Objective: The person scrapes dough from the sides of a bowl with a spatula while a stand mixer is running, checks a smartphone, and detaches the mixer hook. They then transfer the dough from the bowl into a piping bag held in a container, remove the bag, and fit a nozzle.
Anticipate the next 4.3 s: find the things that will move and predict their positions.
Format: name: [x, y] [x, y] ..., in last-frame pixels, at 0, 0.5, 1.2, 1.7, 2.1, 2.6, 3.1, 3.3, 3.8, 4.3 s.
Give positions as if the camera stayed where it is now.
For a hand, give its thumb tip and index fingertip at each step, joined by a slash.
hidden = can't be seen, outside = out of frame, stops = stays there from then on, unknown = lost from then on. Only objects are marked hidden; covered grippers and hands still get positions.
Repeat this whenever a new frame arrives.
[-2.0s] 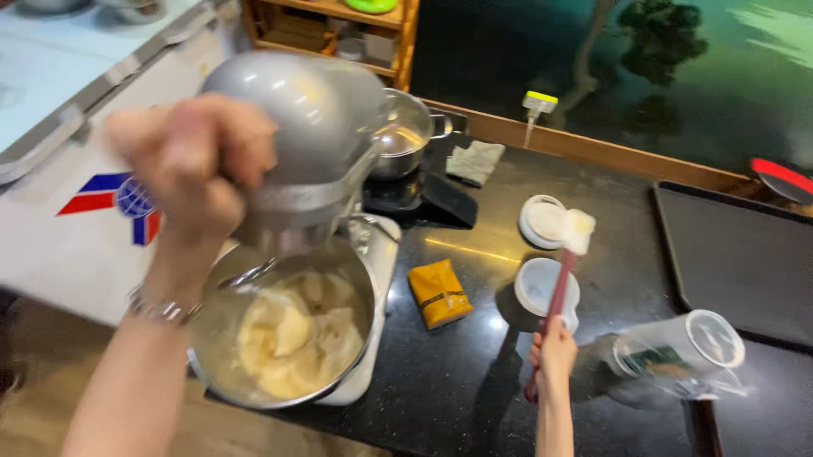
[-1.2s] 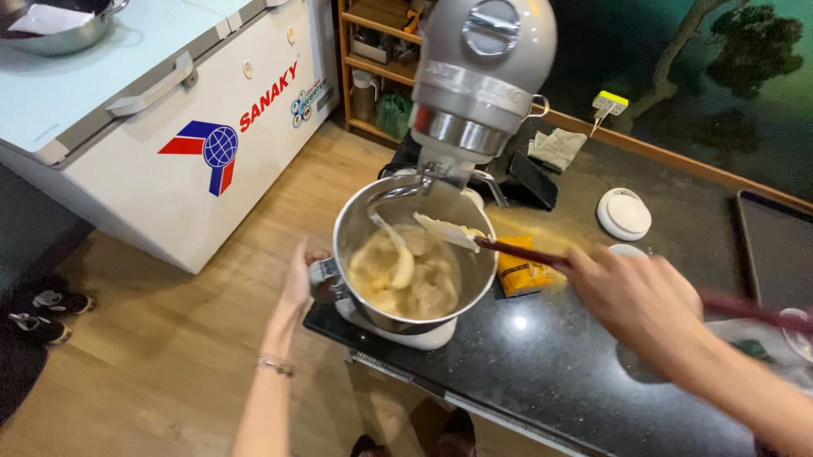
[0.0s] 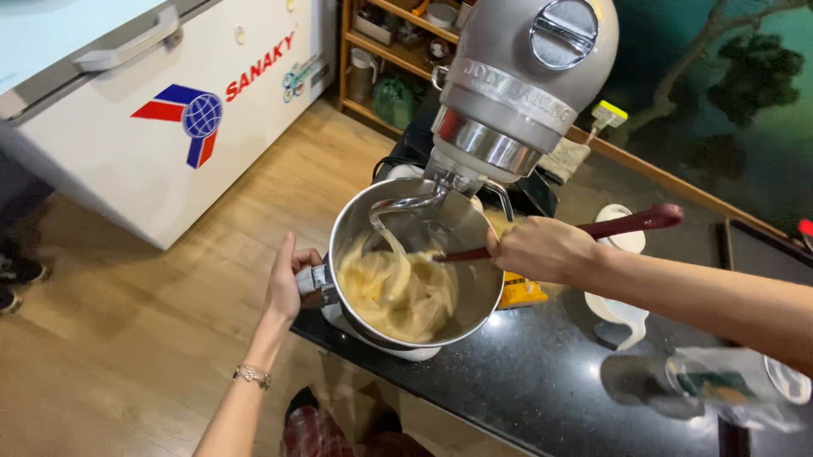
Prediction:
spatula with dark red handle: [533, 240] [578, 248] [478, 324] [413, 320] [364, 310] [505, 230] [550, 253] [578, 281] [576, 358] [636, 305]
silver tilt-head stand mixer: [527, 70] [527, 70] [527, 70] [527, 70] [527, 70] [527, 70] [527, 70] [527, 70] [512, 67] [472, 99]
left hand: [295, 241]/[326, 278] [353, 318]/[329, 292] [350, 324]/[342, 296] [351, 330]/[323, 310] [349, 318]/[329, 302] [347, 321]/[310, 302] [333, 317]/[311, 297] [321, 306]/[315, 251] outside [530, 120]/[510, 185]
right hand: [520, 255]/[509, 254] [538, 264]/[530, 271] [444, 325]/[437, 359] [411, 330]/[390, 318] [383, 300]/[354, 319] [467, 263]/[446, 278] [529, 270]/[499, 278] [548, 305]/[527, 307] [609, 447]/[574, 417] [618, 312]/[631, 318]

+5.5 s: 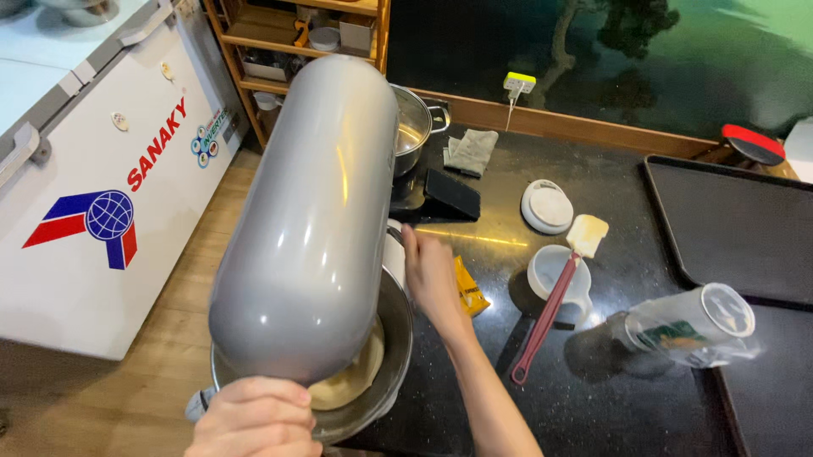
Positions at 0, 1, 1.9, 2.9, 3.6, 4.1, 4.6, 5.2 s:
spatula with dark red handle: [555, 300] [555, 300] [555, 300] [555, 300] [555, 300] [555, 300] [555, 300] [577, 284]
yellow-orange packet: [470, 289] [470, 289] [444, 260] [447, 250] stops
left hand: [308, 444]/[317, 449] outside/[311, 431] outside/[310, 431] [224, 337]/[245, 357] [230, 331]/[243, 352] [225, 343]/[237, 367] [147, 376]/[150, 369] [590, 319]/[554, 274]
right hand: [405, 235]/[418, 271] [373, 248]/[378, 233] [446, 278]/[456, 282] [417, 259]/[411, 254] [383, 242]/[391, 231] [469, 310]/[446, 302] [624, 356]/[589, 351] [723, 321]/[783, 288]

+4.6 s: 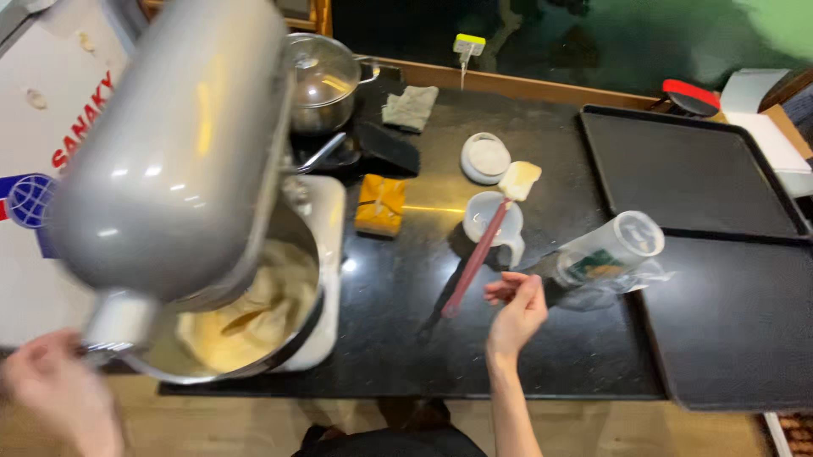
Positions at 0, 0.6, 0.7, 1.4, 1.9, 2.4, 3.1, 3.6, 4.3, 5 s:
spatula with dark red handle: [486, 241] [503, 226] [508, 221] [455, 237] [458, 220] stops
clear plastic measuring cup: [493, 222] [497, 223] [499, 222] [466, 208] [465, 198] stops
tall clear container lined with piping bag: [607, 254] [613, 251] [609, 253] [565, 249] stops
left hand: [51, 344]/[54, 337] [515, 259]/[481, 219] [534, 240]/[483, 204] [496, 226]/[455, 181] [504, 207]/[447, 164] [411, 346]/[420, 355] [99, 397]/[84, 399] [111, 315]/[145, 344] [117, 312]/[145, 347] [117, 317]/[140, 350]
right hand: [537, 285]/[507, 284] [628, 247]/[677, 211] [613, 249]/[658, 207] [549, 256]/[572, 205] [572, 235]/[599, 198] [500, 258]/[480, 257] [367, 255]/[345, 259] [328, 229]/[313, 223] [334, 227]/[318, 225] [387, 232]/[380, 223]

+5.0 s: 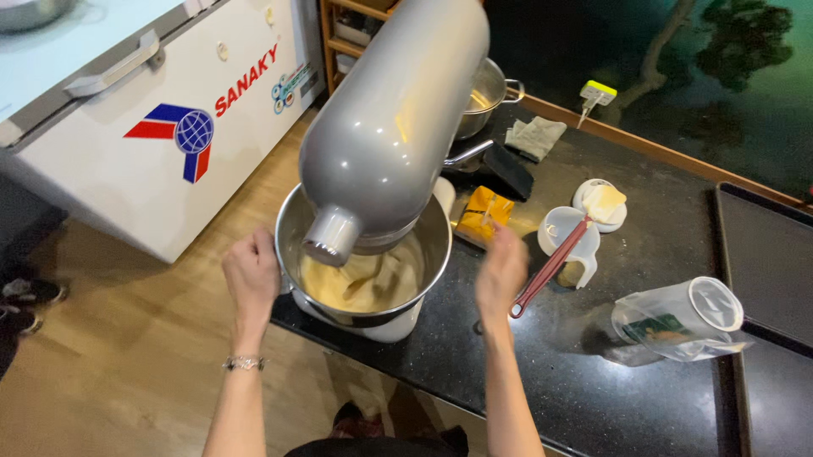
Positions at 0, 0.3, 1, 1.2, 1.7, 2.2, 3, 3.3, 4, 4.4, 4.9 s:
spatula with dark red handle: [564, 253] [561, 261] [698, 328] [697, 335] [730, 337] stops
clear plastic measuring cup: [568, 236] [568, 236] [568, 236] [568, 236] [568, 237] [560, 240] [585, 237] stops
smartphone: [507, 169] [507, 169] [507, 169] [507, 169] [507, 169] [507, 169] [501, 164] [497, 173] [513, 197] [539, 190] [559, 187]
left hand: [263, 236]/[267, 269] [261, 237]/[262, 270] [239, 237]/[232, 262] [249, 241]/[251, 258] [246, 248]/[241, 273] [238, 241]/[235, 276] [536, 293]/[543, 275] [516, 230]/[520, 221] [497, 186]/[514, 184] [517, 180]/[539, 178] [534, 174]/[561, 172]
right hand: [506, 239]/[497, 229] [518, 280]/[532, 297] [653, 367]/[630, 366] [655, 380]/[630, 367] [593, 267]/[580, 257] [579, 257]/[565, 273] [493, 188]/[519, 152] [485, 200]/[502, 145] [522, 209]/[522, 203] [518, 259]/[553, 197] [539, 256]/[566, 204]

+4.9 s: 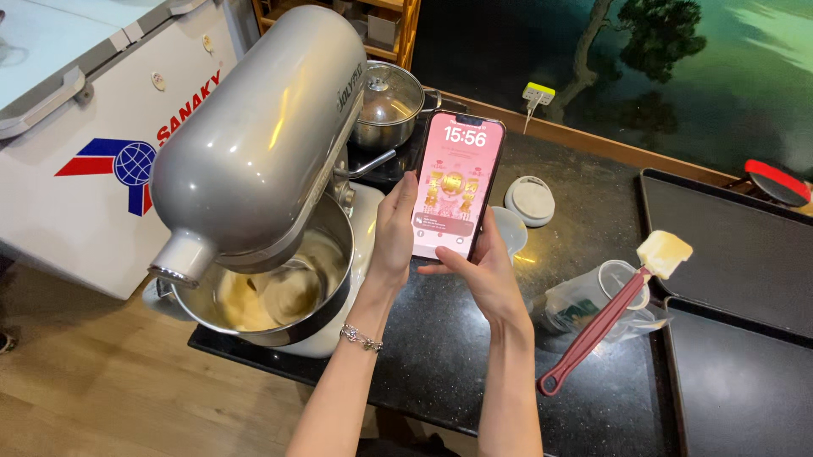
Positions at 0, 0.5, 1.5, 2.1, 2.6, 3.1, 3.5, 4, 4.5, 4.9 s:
smartphone: [455, 188] [469, 183] [477, 175] [473, 176] [468, 176] [463, 174] [463, 177] [461, 183] [458, 189] [449, 168]
left hand: [416, 178]/[445, 174] [425, 173]/[457, 173] [434, 165]/[467, 169] [431, 166]/[462, 164] [427, 165]/[454, 169] [423, 166]/[450, 171] [424, 169]/[451, 174] [423, 173]/[449, 178] [430, 189]/[446, 197] [444, 239]/[437, 219]
right hand: [436, 255]/[459, 203] [462, 238]/[472, 196] [473, 228]/[485, 187] [469, 227]/[484, 186] [456, 230]/[476, 185] [457, 220]/[472, 182] [456, 225]/[476, 184] [440, 252]/[474, 186] [453, 187]/[469, 176] [429, 184]/[461, 149]

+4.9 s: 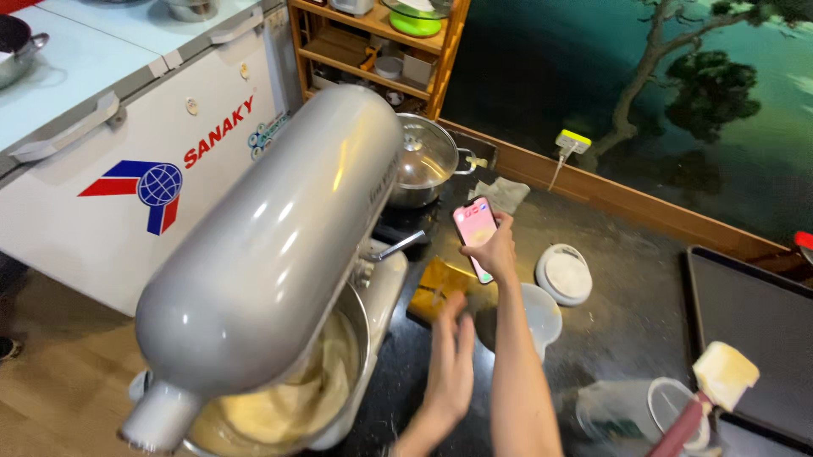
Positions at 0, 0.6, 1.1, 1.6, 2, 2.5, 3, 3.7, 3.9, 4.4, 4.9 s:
smartphone: [479, 236] [449, 230] [448, 252] stops
left hand: [469, 330]/[462, 303] [174, 411]/[127, 419] [110, 349]/[151, 355] [175, 345]/[190, 366] [180, 337]/[197, 353] stops
right hand: [456, 253]/[493, 217] [440, 255]/[450, 209] [467, 250]/[453, 244] [384, 311]/[376, 314] [388, 304]/[381, 312] stops

